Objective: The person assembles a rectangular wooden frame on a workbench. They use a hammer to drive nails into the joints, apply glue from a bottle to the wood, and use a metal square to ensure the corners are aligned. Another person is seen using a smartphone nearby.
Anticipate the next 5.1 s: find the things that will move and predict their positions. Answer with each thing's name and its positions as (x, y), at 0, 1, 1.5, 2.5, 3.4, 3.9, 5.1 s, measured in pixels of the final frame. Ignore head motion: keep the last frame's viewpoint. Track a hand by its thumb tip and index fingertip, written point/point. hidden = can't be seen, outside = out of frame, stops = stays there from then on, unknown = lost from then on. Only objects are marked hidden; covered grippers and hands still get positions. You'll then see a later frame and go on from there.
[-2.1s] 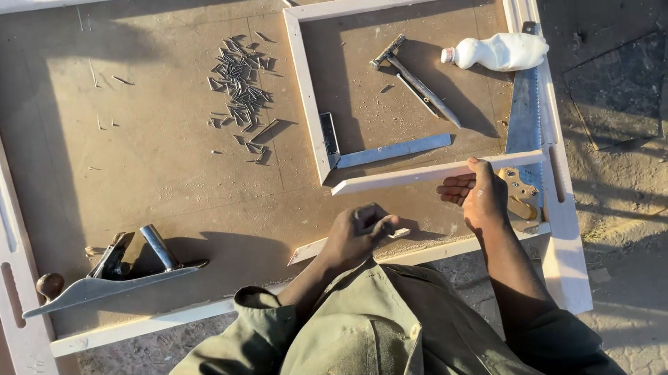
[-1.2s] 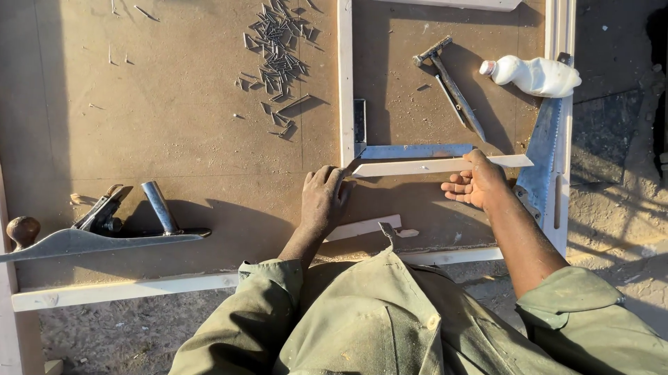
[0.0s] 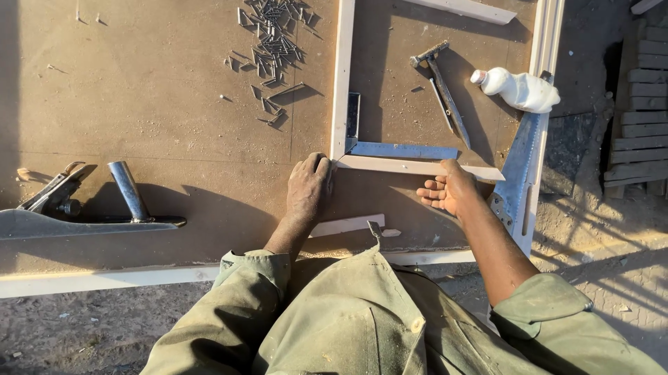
long mitred wooden strip: (421, 168) (414, 162) (406, 144) (417, 167) stops
left hand: (328, 175)/(328, 168) (328, 173)/(325, 167) (327, 171)/(327, 164) (328, 173)/(325, 176) (332, 175)/(331, 176) (333, 175)/(332, 175) (276, 130)/(277, 131)
right hand: (444, 161)/(440, 179) (435, 155)/(429, 174) (425, 161)/(431, 146) (420, 178)/(425, 165) stops

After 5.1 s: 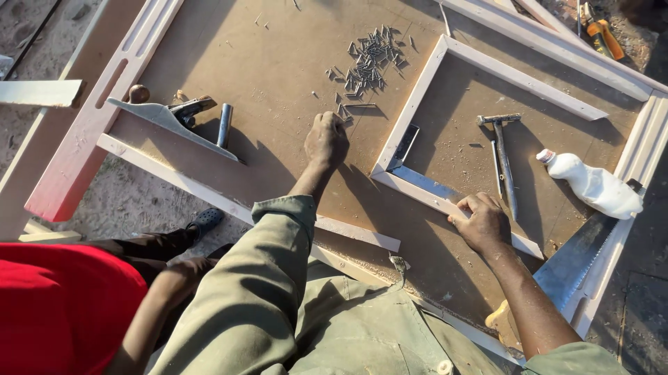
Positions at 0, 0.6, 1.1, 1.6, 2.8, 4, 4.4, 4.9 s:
metal hammer: (504, 161) (504, 161) (499, 160) (495, 207) (434, 226) (413, 220) (429, 221) (424, 223)
left hand: (339, 128)/(340, 129) (330, 134)/(334, 126) (328, 143)/(328, 145) (326, 112)/(328, 113) (372, 180)/(378, 177) (386, 185)/(391, 182) (389, 185)/(392, 180) (381, 186)/(380, 166)
right hand: (451, 217)/(459, 209) (480, 191)/(486, 192) (493, 181)/(499, 188) (474, 226)/(473, 237) (433, 247)/(421, 268) (419, 242)/(418, 262) (425, 243)/(418, 265) (428, 246)/(420, 268)

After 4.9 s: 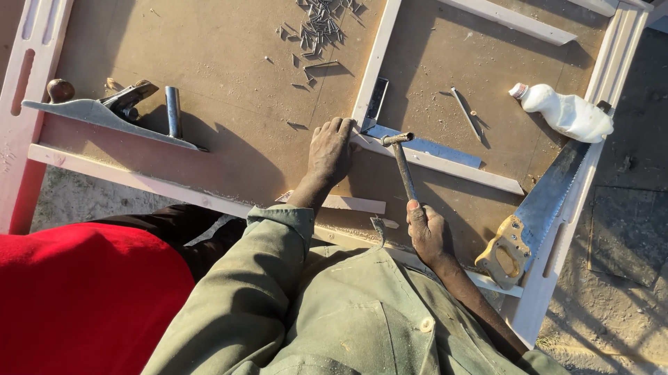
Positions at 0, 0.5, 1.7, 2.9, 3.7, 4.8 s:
metal hammer: (407, 179) (405, 172) (400, 182) (407, 167) (506, 159) (523, 152)
left hand: (358, 148)/(353, 127) (355, 146)/(352, 131) (353, 146)/(363, 128) (352, 144)/(351, 127) (389, 162)/(402, 131) (371, 146)/(394, 122)
right hand: (414, 202)/(409, 224) (410, 191)/(408, 213) (406, 200)/(406, 220) (405, 189)/(404, 214) (479, 184)/(478, 202) (501, 176)/(500, 170)

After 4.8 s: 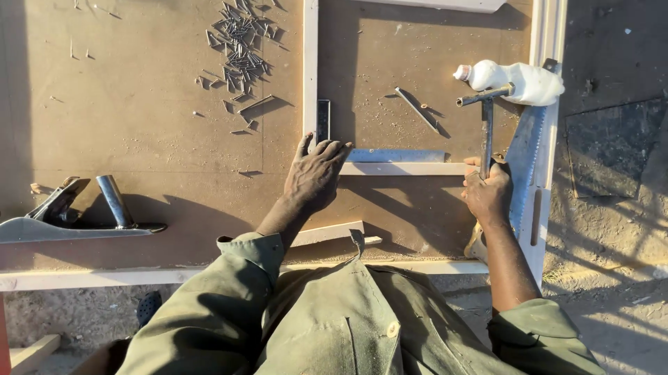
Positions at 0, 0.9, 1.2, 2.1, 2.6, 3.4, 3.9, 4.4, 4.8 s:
metal hammer: (486, 141) (481, 141) (479, 141) (505, 192) (509, 201) (569, 228) (512, 209) (516, 217) (516, 211)
left hand: (333, 178)/(350, 148) (334, 173)/(342, 149) (329, 169)/(341, 152) (231, 125)/(228, 121) (330, 158)/(339, 154) (493, 168)/(492, 167) (486, 167)/(486, 163) (475, 171)/(480, 158) (350, 138)/(348, 118)
right hand: (471, 170)/(469, 164) (463, 171)/(465, 164) (465, 171)/(462, 167) (471, 215)/(474, 210) (492, 216)/(485, 220) (556, 254)/(522, 269) (514, 231)/(494, 254) (506, 239)/(496, 253) (510, 238)/(486, 259)

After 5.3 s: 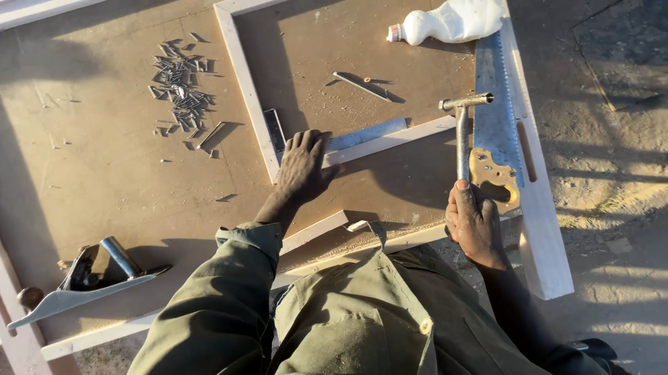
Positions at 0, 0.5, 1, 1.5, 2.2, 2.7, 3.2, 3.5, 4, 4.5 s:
metal hammer: (462, 151) (464, 158) (454, 159) (488, 168) (429, 169) (414, 178) (422, 183) (407, 184) (384, 185) (392, 183)
left hand: (341, 168)/(332, 136) (326, 170)/(317, 146) (323, 171)/(316, 147) (323, 172)/(315, 146) (307, 168)/(303, 149) (204, 155)/(204, 159) (274, 146)/(277, 142) (354, 156)/(351, 153) stops
right hand: (465, 181)/(451, 208) (466, 184)/(453, 208) (450, 194)/(451, 196) (461, 195)/(455, 213) (432, 198)/(424, 235) (418, 206)/(410, 234) (421, 212)/(415, 238) (414, 203)/(410, 231) (395, 208)/(397, 229) (394, 211)/(399, 220)

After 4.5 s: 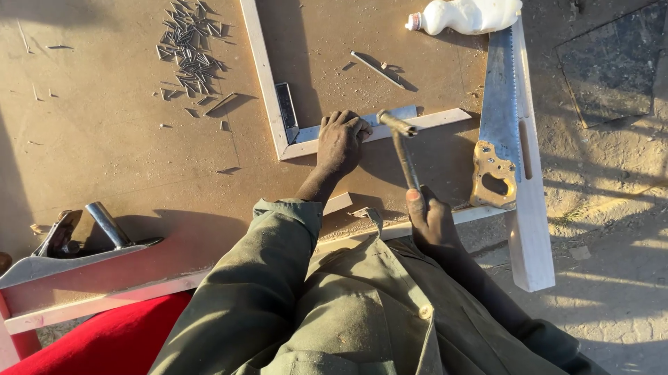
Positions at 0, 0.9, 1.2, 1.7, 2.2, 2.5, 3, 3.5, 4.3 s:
metal hammer: (406, 165) (410, 151) (408, 164) (394, 164) (390, 170) (391, 168) (388, 155) (377, 151) (371, 159)
small metal nail: hidden hidden hidden hidden hidden hidden (244, 149) (286, 163) (285, 165)
left hand: (370, 135)/(368, 134) (356, 137)/(362, 122) (355, 138)/(362, 123) (244, 133)/(247, 130) (203, 109)/(202, 109) (196, 116)/(199, 118) (240, 167)/(243, 166) (280, 175)/(279, 176) (280, 179)/(278, 180)
right hand: (407, 192)/(409, 202) (412, 185)/(412, 203) (402, 188)/(407, 205) (399, 191)/(408, 206) (397, 193)/(408, 222) (396, 191)/(407, 222) (394, 178)/(399, 203) (384, 175)/(388, 204) (379, 180)/(386, 205)

